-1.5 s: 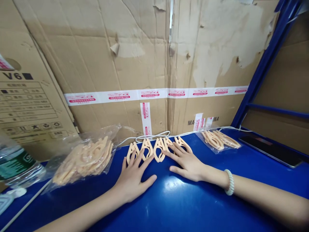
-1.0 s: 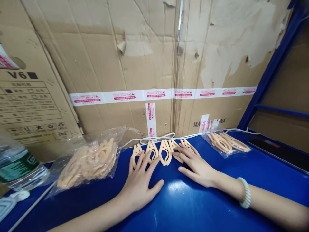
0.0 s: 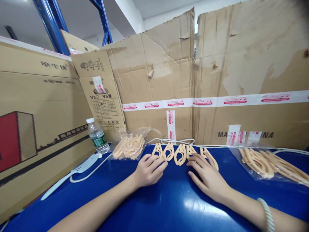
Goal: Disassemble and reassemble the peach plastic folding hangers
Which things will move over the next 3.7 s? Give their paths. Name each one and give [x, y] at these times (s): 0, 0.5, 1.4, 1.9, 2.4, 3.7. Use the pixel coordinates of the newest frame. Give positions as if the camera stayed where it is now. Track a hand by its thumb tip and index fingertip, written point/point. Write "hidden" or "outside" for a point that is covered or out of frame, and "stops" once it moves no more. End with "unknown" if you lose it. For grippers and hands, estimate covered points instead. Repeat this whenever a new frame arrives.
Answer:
clear plastic bag: hidden [131, 140] [174, 182] [174, 185] [174, 184] [172, 187]
left hand: [159, 165]/[164, 160] [138, 139]/[138, 137] [170, 217]/[179, 197] [166, 191]/[166, 182] [165, 191]/[168, 187] [164, 198]/[172, 201]
right hand: [191, 171]/[187, 167] [191, 169]/[188, 167] [185, 207]/[188, 194] [186, 194]/[186, 200] [184, 192]/[187, 200] [182, 193]/[180, 194]

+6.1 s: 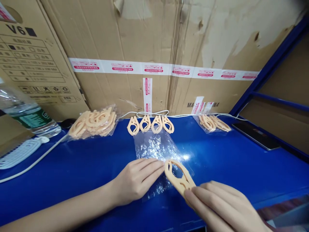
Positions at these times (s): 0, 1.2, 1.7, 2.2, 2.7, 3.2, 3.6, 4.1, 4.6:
peach folding hanger: [157, 124] [157, 124] [157, 124] [157, 124] [157, 124] [157, 124] [159, 126] [178, 130] [169, 181]
peach folding hanger: [168, 124] [170, 124] [188, 137] [173, 186] [146, 154] [141, 148] stops
left hand: [157, 175]/[165, 170] [153, 176]/[162, 171] [152, 174]/[158, 174] [153, 171]/[158, 174] [152, 173]/[156, 177] [149, 171]/[155, 175] [149, 171]/[154, 176] [147, 169]/[152, 172] [147, 164]/[151, 167]

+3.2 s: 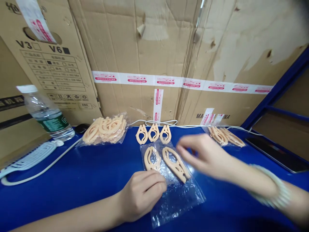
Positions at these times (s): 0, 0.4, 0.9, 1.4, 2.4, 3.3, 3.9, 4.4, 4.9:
peach folding hanger: [154, 133] [154, 133] [154, 133] [154, 133] [153, 133] [204, 221] [172, 162] stops
peach folding hanger: [166, 134] [168, 136] [190, 142] [184, 201] [151, 158] stops
clear plastic bag: [170, 182] [171, 183] [170, 179] [170, 177] [170, 181] [169, 178] [165, 177] [170, 181] [170, 179]
left hand: [162, 186]/[168, 192] [162, 187]/[167, 192] [159, 184]/[165, 188] [160, 178]/[164, 183] [157, 181]/[164, 186] [159, 178]/[166, 183] [160, 180]/[167, 186] [161, 183]/[170, 186] [161, 186]/[169, 187]
right hand: [177, 151]/[177, 156] [174, 133]/[167, 133] [202, 147]/[196, 144] [194, 217]/[194, 227] [161, 126]/[151, 126] [237, 231]/outside [178, 191]/[177, 192] [167, 141]/[166, 141] [147, 132]/[143, 133]

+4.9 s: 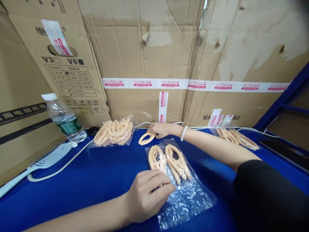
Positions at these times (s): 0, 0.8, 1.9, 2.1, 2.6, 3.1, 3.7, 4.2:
peach folding hanger: [147, 137] [205, 218] [161, 162] [161, 163] [161, 162] [161, 163] stops
clear plastic bag: [177, 182] [177, 179] [180, 182] [177, 181] [171, 170] [170, 166] stops
left hand: [168, 188]/[176, 190] [167, 179]/[174, 182] [166, 182]/[173, 184] [163, 185]/[170, 188] [162, 184]/[168, 186] [163, 207]/[168, 191] [159, 177]/[163, 175] [156, 175]/[160, 180]
right hand: [153, 134]/[149, 136] outside [212, 184]/[194, 177] [203, 196]/[192, 179] [198, 177]/[196, 180] [198, 177]/[197, 181] [186, 171]/[193, 171] [190, 171]/[191, 173]

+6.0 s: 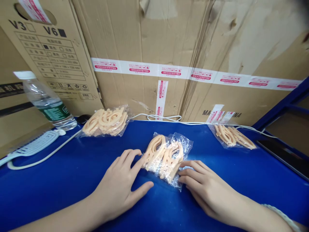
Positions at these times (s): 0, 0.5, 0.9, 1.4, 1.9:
peach folding hanger: [154, 152] [165, 146] [174, 158] [182, 159] [188, 157]
peach folding hanger: [171, 161] [174, 162] [178, 180] [176, 181] [176, 173]
clear plastic bag: [166, 159] [175, 162] [182, 180] [181, 179] [185, 177]
left hand: [149, 180]/[148, 159] [171, 174]/[157, 150] [163, 182]/[170, 148] [160, 180]/[162, 149] [161, 169]/[155, 160]
right hand: [189, 185]/[178, 187] [184, 221]/[162, 187] [182, 152]/[172, 150] [162, 146]/[168, 147] [172, 141]/[173, 141]

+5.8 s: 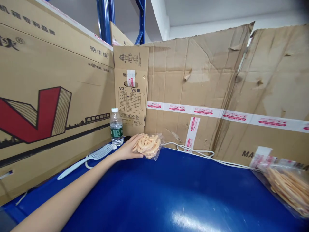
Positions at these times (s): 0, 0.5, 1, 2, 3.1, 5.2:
clear plastic bag: [147, 144] [147, 144] [144, 138] [211, 223] [220, 188] [157, 141]
bunch of peach folding hangers: [147, 144] [147, 144] [143, 138] [198, 217] [218, 191] [199, 176]
left hand: [143, 156]/[145, 135] [143, 153]/[145, 137] [141, 144]/[142, 133] [178, 189]/[179, 192] [215, 156]/[210, 164] [207, 219]/[203, 219]

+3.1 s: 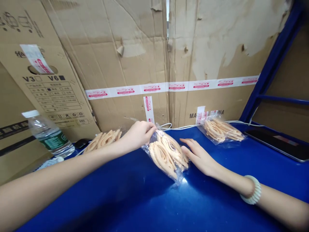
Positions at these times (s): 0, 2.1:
clear plastic bag: [165, 152] [105, 134]
bunch of peach folding hangers: [168, 155] [155, 150]
left hand: [157, 128]/[156, 136] [162, 179]/[161, 181]

